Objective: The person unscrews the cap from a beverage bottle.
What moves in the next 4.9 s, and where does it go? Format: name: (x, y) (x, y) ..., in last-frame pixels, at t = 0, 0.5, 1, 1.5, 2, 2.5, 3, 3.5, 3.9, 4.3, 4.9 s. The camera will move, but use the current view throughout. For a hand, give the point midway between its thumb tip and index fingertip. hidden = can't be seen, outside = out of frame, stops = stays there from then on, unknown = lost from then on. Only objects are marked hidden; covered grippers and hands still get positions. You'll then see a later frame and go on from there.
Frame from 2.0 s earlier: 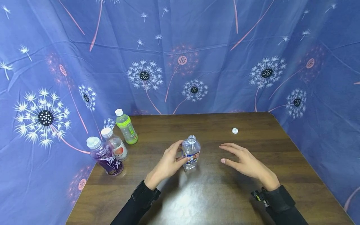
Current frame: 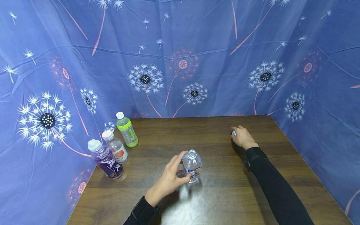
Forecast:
white bottle cap: (234, 133) (233, 134) (233, 135) (232, 132) (227, 128) (217, 129) (202, 141) (193, 151) stops
right hand: (234, 133) (233, 135) (236, 136) (232, 132) (227, 128) (218, 130) (201, 142) (191, 152) stops

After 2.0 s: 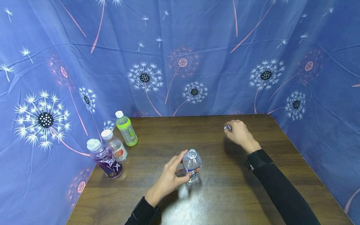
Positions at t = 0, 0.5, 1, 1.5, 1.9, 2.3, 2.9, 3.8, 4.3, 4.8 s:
white bottle cap: (227, 128) (218, 128) (203, 140) (193, 151) stops
right hand: (227, 127) (218, 129) (202, 141) (191, 152) (190, 154) (190, 153) (189, 153) (192, 155) (190, 155) (187, 155)

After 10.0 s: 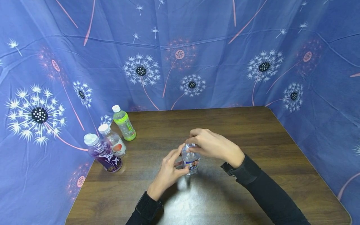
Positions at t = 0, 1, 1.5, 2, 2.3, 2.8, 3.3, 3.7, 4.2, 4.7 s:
clear plastic bottle with blue label: (191, 160) (191, 160) (191, 161) (192, 160) (191, 160) (191, 161) (190, 159) (178, 150) (166, 136) (159, 124)
white bottle cap: (190, 145) (190, 147) (191, 146) (191, 145) (190, 144) (190, 145) (188, 144) (176, 136) (163, 122) (155, 110)
left hand: (187, 157) (187, 158) (187, 157) (188, 157) (188, 157) (187, 158) (185, 156) (173, 148) (161, 132) (154, 120)
right hand: (188, 150) (192, 149) (190, 151) (191, 150) (191, 150) (189, 149) (189, 143) (195, 142) (199, 144) (202, 148)

